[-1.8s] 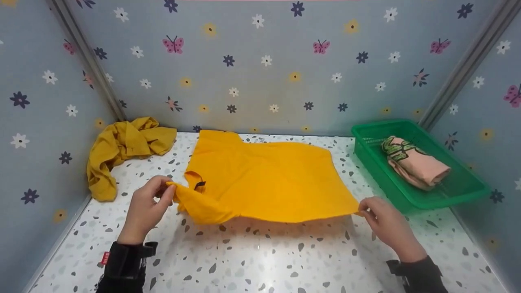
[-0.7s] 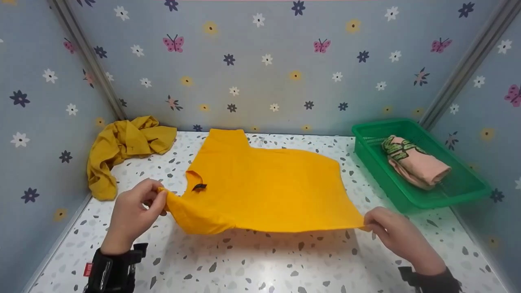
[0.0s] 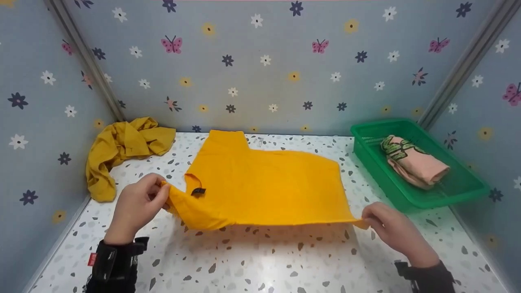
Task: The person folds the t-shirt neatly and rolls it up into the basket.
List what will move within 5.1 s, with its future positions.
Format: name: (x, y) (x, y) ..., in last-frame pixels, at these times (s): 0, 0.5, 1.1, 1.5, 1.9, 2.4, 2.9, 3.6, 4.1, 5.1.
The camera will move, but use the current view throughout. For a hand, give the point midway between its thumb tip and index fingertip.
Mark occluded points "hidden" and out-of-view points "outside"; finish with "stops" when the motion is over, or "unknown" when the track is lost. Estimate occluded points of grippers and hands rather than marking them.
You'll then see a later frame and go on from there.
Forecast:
left hand: (163, 184) (169, 168) (180, 158) (183, 155) (185, 155) (191, 158) (192, 160) (182, 167) (170, 187) (175, 199)
right hand: (358, 217) (350, 202) (345, 188) (341, 184) (338, 180) (335, 179) (334, 179) (337, 181) (345, 193) (336, 215)

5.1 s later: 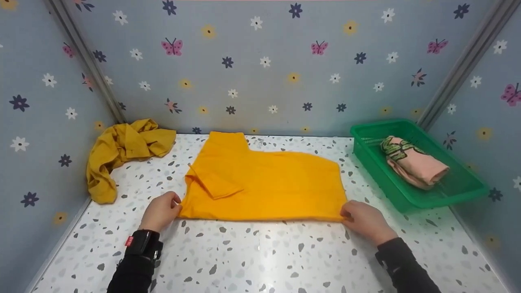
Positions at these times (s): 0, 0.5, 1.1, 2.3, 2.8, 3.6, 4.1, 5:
bright yellow-orange t-shirt: (264, 185) (264, 188) (267, 195) (269, 203) stops
left hand: (175, 200) (174, 207) (175, 215) (176, 226) (176, 230) (207, 212) (211, 215) unknown
right hand: (336, 215) (338, 219) (344, 229) (351, 240) stops

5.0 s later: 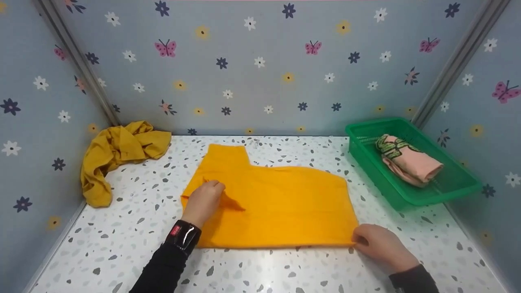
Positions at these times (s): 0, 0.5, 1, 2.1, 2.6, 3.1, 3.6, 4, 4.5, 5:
right hand: (348, 240) (348, 240) (346, 240) (336, 179) (337, 174) (335, 176) (335, 177) (328, 183) (321, 197) (317, 205)

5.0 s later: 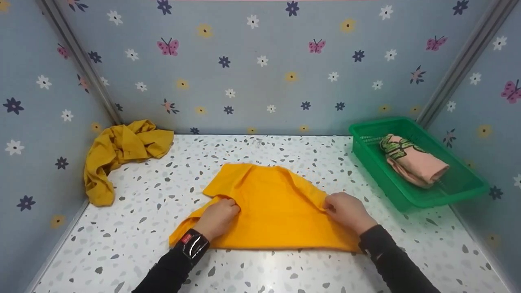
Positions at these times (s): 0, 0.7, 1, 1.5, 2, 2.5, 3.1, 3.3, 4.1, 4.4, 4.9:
left hand: (231, 208) (221, 198) (205, 184) (198, 187) (200, 189) (200, 187) (200, 178) (202, 177) (198, 148) (203, 135) (210, 125)
right hand: (320, 206) (320, 201) (318, 193) (315, 192) (314, 195) (314, 195) (318, 187) (319, 183) (331, 162) (335, 158) (340, 152)

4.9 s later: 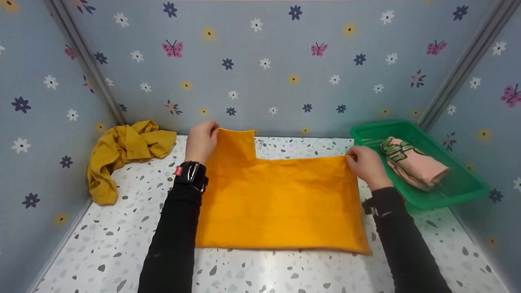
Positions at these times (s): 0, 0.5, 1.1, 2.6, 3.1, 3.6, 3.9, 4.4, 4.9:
bright yellow-orange t-shirt: (273, 201) (272, 200) (272, 202) (272, 212) stops
left hand: (213, 125) (208, 126) (205, 131) (195, 183) (196, 199) (194, 210) (195, 218) (197, 224) (197, 224)
right hand: (341, 154) (342, 152) (344, 157) (346, 177) (347, 183) (348, 185) (348, 190) (347, 195) (349, 181)

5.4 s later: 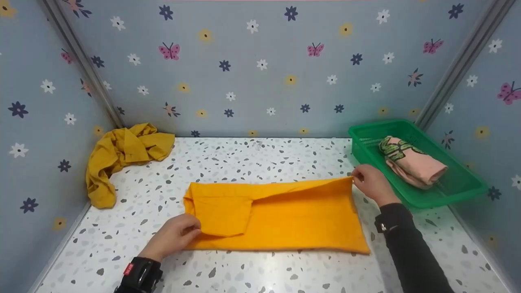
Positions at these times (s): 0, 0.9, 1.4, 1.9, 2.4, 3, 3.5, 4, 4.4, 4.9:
left hand: (195, 227) (194, 228) (193, 233) (199, 211) (207, 202) (207, 205) (207, 205) (207, 205) (209, 212) (213, 225)
right hand: (346, 174) (345, 196) (343, 198) (344, 184) (344, 186) (347, 185) (346, 186) (341, 183) (333, 192) (329, 215)

